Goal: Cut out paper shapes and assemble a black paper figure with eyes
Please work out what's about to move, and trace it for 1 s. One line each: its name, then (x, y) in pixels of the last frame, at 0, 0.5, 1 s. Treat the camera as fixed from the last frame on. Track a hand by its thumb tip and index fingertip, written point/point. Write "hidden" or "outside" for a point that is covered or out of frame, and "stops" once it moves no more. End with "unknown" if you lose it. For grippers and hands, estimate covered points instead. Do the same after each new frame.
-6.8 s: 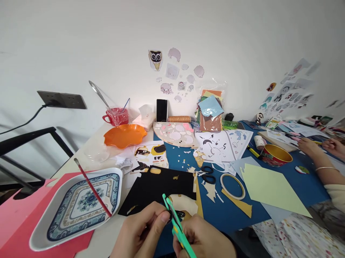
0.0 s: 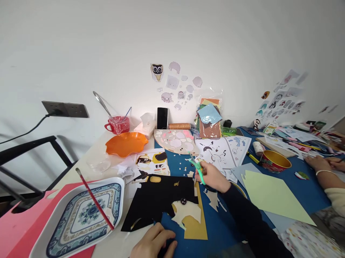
green safety scissors: (198, 168) (184, 209) (193, 193)
right hand: (197, 176)/(197, 172) (196, 209)/(188, 205) (192, 198)/(192, 192)

